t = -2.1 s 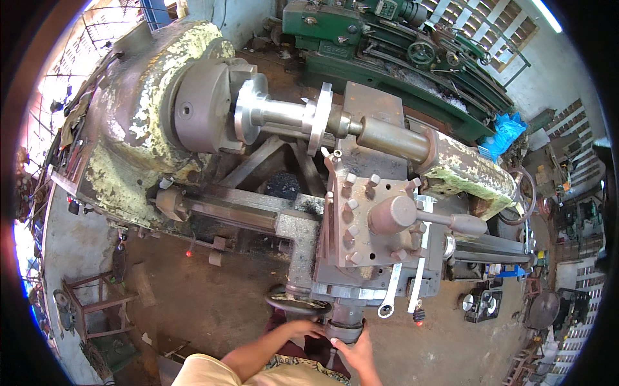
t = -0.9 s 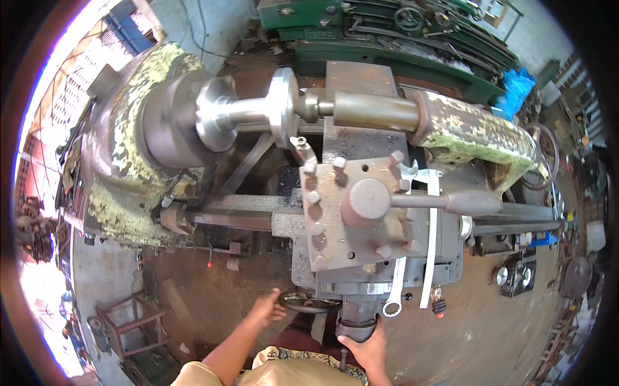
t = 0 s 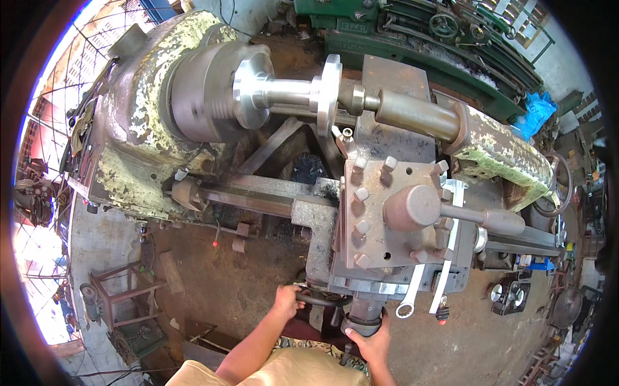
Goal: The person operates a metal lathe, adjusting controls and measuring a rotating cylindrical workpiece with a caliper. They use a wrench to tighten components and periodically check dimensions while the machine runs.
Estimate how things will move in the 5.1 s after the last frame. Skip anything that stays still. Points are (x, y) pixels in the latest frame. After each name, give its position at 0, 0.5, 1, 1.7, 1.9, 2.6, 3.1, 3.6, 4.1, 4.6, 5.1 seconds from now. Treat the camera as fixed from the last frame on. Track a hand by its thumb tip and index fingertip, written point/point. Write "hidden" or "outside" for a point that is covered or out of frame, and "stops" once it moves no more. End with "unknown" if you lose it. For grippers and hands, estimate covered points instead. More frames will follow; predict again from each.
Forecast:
black feed lever with red tip: (442, 314) (442, 314) (442, 314) (442, 314) (442, 314) (442, 314) hidden hidden hidden (444, 338) (447, 341)
left hand: (299, 286)/(300, 289) (297, 286)/(294, 287) (296, 285)/(289, 283) (304, 288)/(292, 287) (303, 288)/(286, 286) (296, 284)/(279, 278) (298, 342)/(296, 339) (314, 380)/(313, 378) (314, 370)/(310, 369) (309, 373)/(304, 371) (310, 374)/(308, 375)
right hand: (348, 331)/(381, 309) (349, 330)/(380, 308) (362, 333)/(374, 306) (410, 296)/(406, 297) (409, 294)/(404, 297) (441, 285)/(440, 284) (447, 273)/(450, 271) (444, 246)/(449, 242) (445, 236)/(452, 227) (448, 256)/(449, 256) (451, 259)/(452, 257)

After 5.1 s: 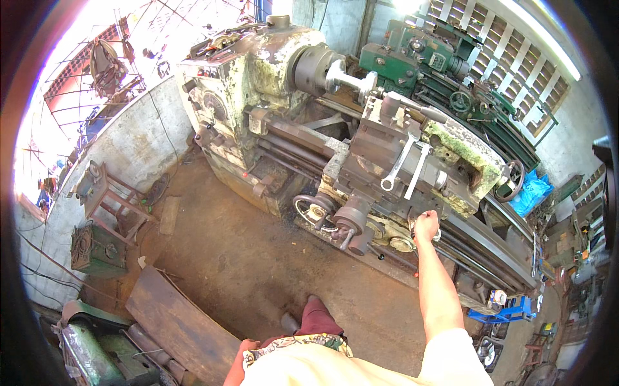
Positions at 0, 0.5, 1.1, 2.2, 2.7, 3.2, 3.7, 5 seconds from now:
left hand: (260, 342)/(257, 345) (258, 341)/(256, 344) (259, 342)/(256, 342) (262, 341)/(256, 341) (282, 308)/(275, 300) (318, 234)/(313, 219) (314, 229)/(309, 220) (303, 273)/(295, 268)

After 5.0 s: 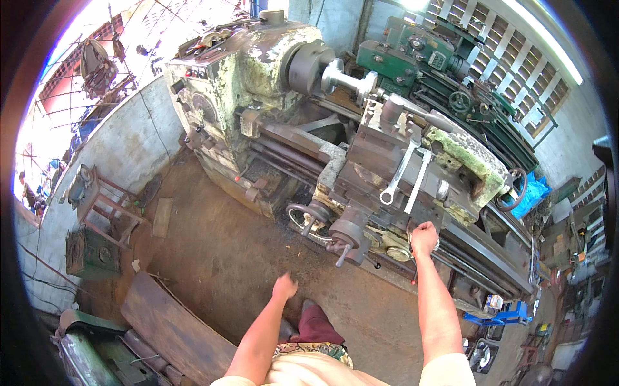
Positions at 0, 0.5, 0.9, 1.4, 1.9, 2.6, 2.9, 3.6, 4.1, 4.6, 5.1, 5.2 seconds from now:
left hand: (298, 282)/(289, 276) (289, 283)/(284, 279) (305, 231)/(299, 229) (306, 233)/(300, 228) (304, 232)/(297, 229) (301, 231)/(303, 233) (303, 241)/(300, 240) (264, 337)/(261, 337) (259, 340)/(258, 335) (258, 321)/(254, 320) (294, 237)/(280, 227) (303, 226)/(284, 213)
right hand: (421, 229)/(421, 228) (422, 228)/(421, 228) (422, 229)/(421, 228) (422, 229)/(421, 228) (422, 228)/(422, 227) (421, 229)/(421, 228) (421, 229)/(420, 228) (428, 220)/(428, 222) (429, 219)/(429, 221) (422, 226)/(422, 226) (414, 234)/(416, 233) (414, 235)/(416, 234)

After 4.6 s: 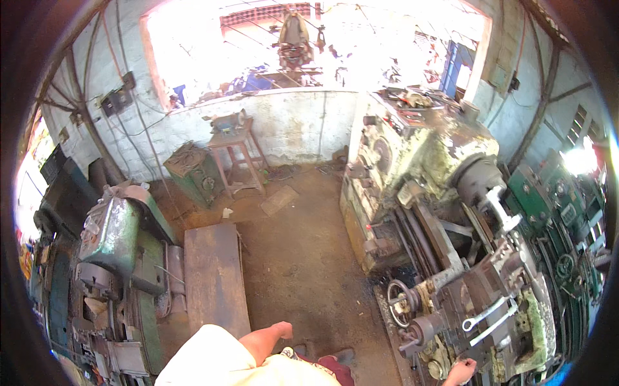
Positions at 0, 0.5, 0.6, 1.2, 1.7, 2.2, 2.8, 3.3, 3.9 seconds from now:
left hand: (292, 335)/(289, 332) (381, 305)/(377, 289) (394, 302)/(388, 282) (407, 312)/(396, 283) (404, 311)/(393, 281) (389, 309)/(388, 283) (390, 309)/(398, 289) (385, 278)/(385, 269) (394, 305)/(396, 284)

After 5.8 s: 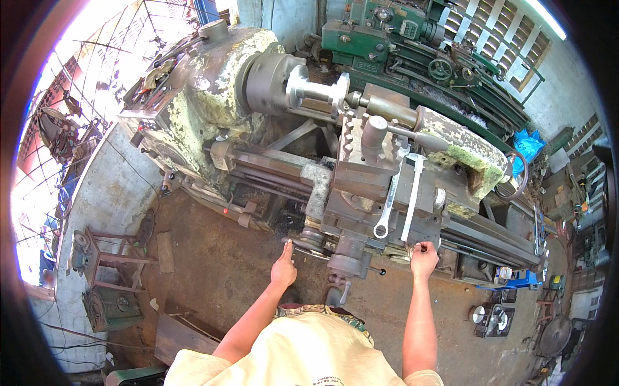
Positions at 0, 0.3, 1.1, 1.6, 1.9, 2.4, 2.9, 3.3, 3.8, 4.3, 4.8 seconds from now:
black feed lever with red tip: (423, 248) (423, 249) (425, 248) (425, 250) (426, 249) (427, 249) (427, 249) (426, 250) (419, 250) (420, 248) (415, 259)
left hand: (292, 264)/(288, 240) (268, 253)/(266, 242) (306, 260)/(292, 239) (257, 273)/(259, 263) (197, 311)/(194, 312) (270, 260)/(268, 251) (299, 262)/(293, 242) (286, 267)/(280, 254) (304, 286)/(296, 280) (311, 259)/(296, 244) (309, 278)/(305, 269)

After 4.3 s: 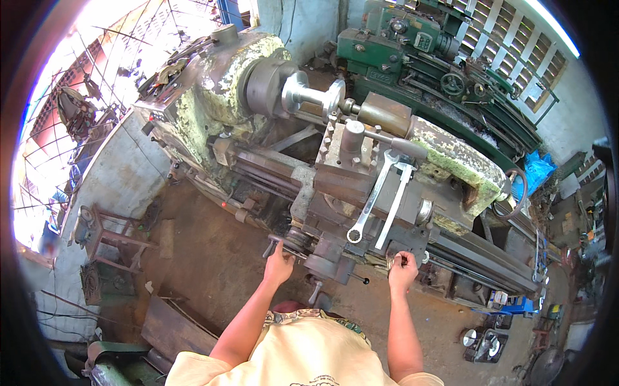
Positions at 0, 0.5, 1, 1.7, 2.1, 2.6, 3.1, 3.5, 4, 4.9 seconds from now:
black feed lever with red tip: (403, 261) (398, 271) (396, 279) (396, 279) (396, 279) (403, 269) stops
left hand: (293, 258)/(281, 241) (290, 276)/(287, 267) (291, 247)/(273, 240) (290, 241)/(269, 240) (293, 240)/(266, 242) (292, 240)/(267, 241) (292, 239)/(266, 241) stops
right hand: (399, 255)/(400, 255) (408, 265)/(404, 265) (375, 278)/(372, 280) (378, 283)/(369, 283) (404, 282)/(398, 284) (402, 261)/(402, 264) stops

